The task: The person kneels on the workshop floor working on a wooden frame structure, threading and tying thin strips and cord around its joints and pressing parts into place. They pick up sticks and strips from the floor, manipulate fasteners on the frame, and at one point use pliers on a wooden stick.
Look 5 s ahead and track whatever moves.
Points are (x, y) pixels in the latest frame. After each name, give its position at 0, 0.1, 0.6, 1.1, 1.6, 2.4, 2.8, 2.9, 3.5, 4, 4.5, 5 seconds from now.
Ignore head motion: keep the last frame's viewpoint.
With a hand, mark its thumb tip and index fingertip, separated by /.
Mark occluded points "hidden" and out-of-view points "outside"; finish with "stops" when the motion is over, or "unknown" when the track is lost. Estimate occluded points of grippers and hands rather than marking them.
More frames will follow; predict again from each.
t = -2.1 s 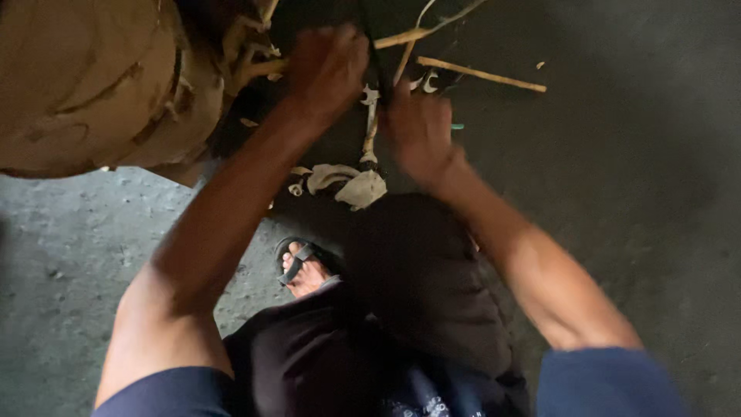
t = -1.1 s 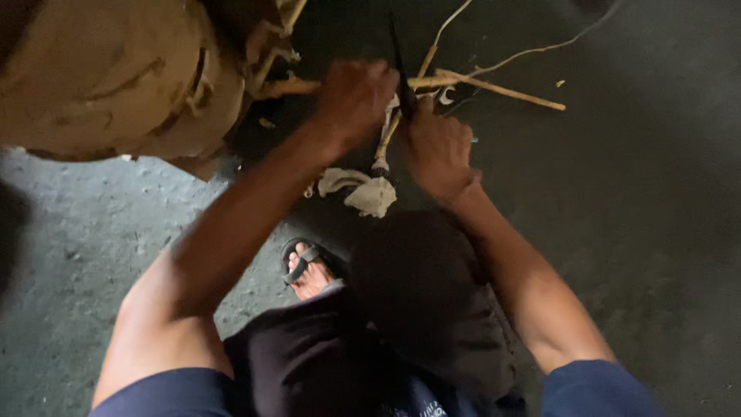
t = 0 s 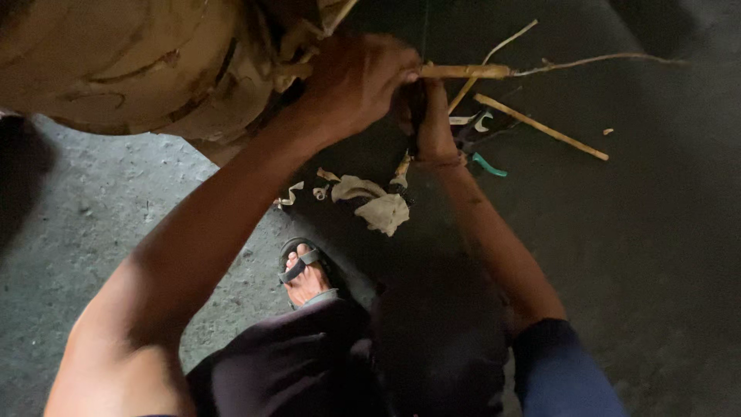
dark-handled knife: (419, 93) (418, 91) (421, 90) (419, 84) (430, 140) (437, 64) (434, 67) (427, 66) (449, 116) (413, 87) (418, 133) (433, 210)
thin paper-wrapped wire lead: (417, 72) (418, 59) (420, 55) (403, 18) (410, 22) (424, 43) (431, 47) (423, 29) (423, 46) (412, 64) (415, 61) (425, 68)
short tan paper sleeve: (468, 72) (470, 58) (469, 52) (455, 6) (466, 10) (474, 40) (472, 45) (464, 21) (470, 42) (467, 65) (464, 60) (498, 67)
left hand: (413, 68)/(409, 67) (409, 58)/(408, 59) (396, 54)/(413, 45) (394, 36)/(405, 32) (404, 37)/(402, 35) (406, 53)/(411, 43) (408, 51)/(408, 46) (397, 40)/(404, 29) (401, 48)/(411, 43) (408, 65)/(407, 63) (410, 63)/(404, 63) (405, 73)/(415, 66)
right hand: (433, 62)/(407, 85) (434, 63)/(409, 88) (441, 75)/(412, 97) (436, 76)/(405, 81) (439, 123)/(420, 150) (423, 98)/(441, 83) (420, 109)/(448, 88) (417, 112)/(447, 83) (439, 112)/(427, 129) (434, 51)/(400, 89) (428, 112)/(415, 146) (460, 76)/(472, 55)

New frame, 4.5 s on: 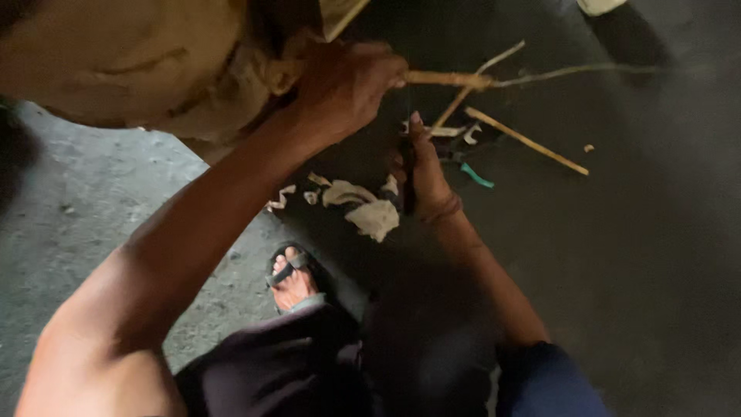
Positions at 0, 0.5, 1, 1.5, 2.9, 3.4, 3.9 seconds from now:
dark-handled knife: (408, 145) (420, 218) stops
thin paper-wrapped wire lead: (406, 78) (416, 84) (426, 57) (422, 70) (448, 97) (464, 156) (458, 56)
short tan paper sleeve: (452, 79) (482, 87) (471, 84) (479, 71) (596, 103) (647, 249) (684, 357)
left hand: (401, 79)/(396, 78) (397, 88)/(406, 82) (401, 63)/(409, 57) (409, 74)/(407, 72) (415, 98)/(423, 91) (357, 102)/(368, 97) (377, 64)/(388, 61)
right hand: (417, 126)/(404, 156) (448, 93)/(458, 74) (445, 71)/(453, 81) (430, 48)/(434, 68) (607, 93)/(610, 105) unknown

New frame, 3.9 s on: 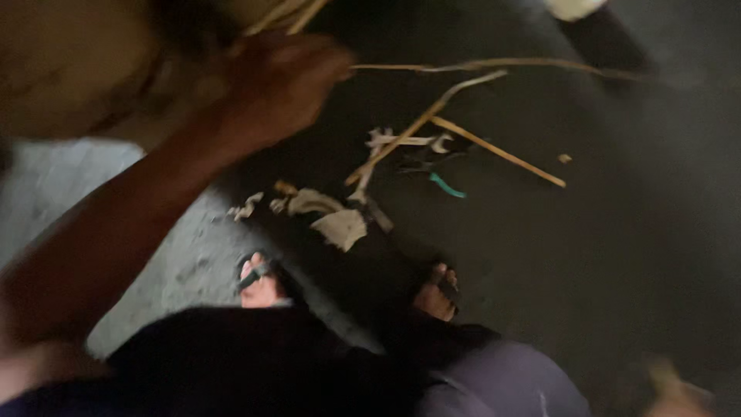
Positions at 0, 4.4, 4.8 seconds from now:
short tan paper sleeve: (665, 380) (464, 279) (464, 279)
right hand: (674, 351)/(718, 371) (341, 215)/(343, 192) (347, 91)/(341, 82)

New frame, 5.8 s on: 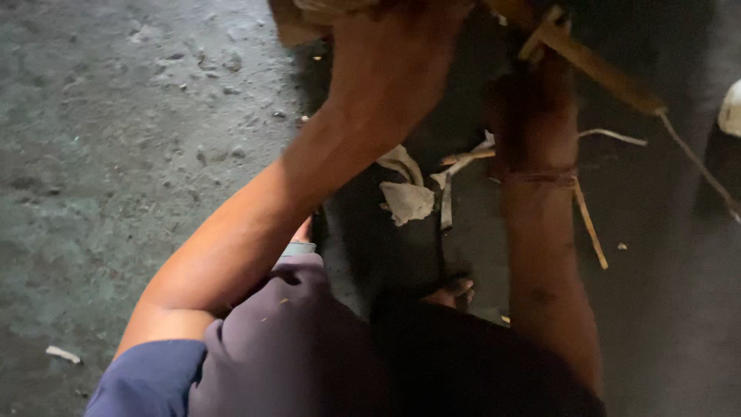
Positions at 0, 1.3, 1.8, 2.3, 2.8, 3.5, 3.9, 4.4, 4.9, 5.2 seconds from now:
thick paper-wrapped wire lead: (596, 67) (600, 75) (590, 75) (565, 86) (552, 97) (584, 73) (541, 95) (532, 135) (523, 115) (522, 111)
right hand: (515, 72)/(517, 47) (501, 106)/(513, 75) (501, 77)/(511, 43) (488, 73)/(520, 38) (481, 85)/(501, 60) (519, 45)/(506, 58) (529, 66)/(518, 56) (522, 130)/(516, 120) (447, 211)/(455, 209) (473, 178)/(474, 176)

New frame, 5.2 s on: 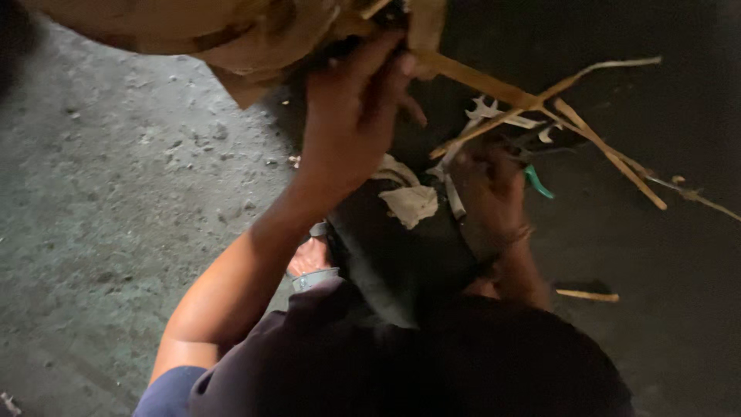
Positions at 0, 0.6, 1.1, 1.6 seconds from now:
thick paper-wrapped wire lead: (477, 80) (494, 68) hidden hidden
left hand: (405, 67)/(410, 36) (332, 46)/(323, 11) (295, 66)/(299, 55) (292, 69)/(292, 53)
right hand: (461, 159)/(464, 156) (419, 157)/(424, 155) (407, 180)/(410, 171) (519, 199)/(535, 195)

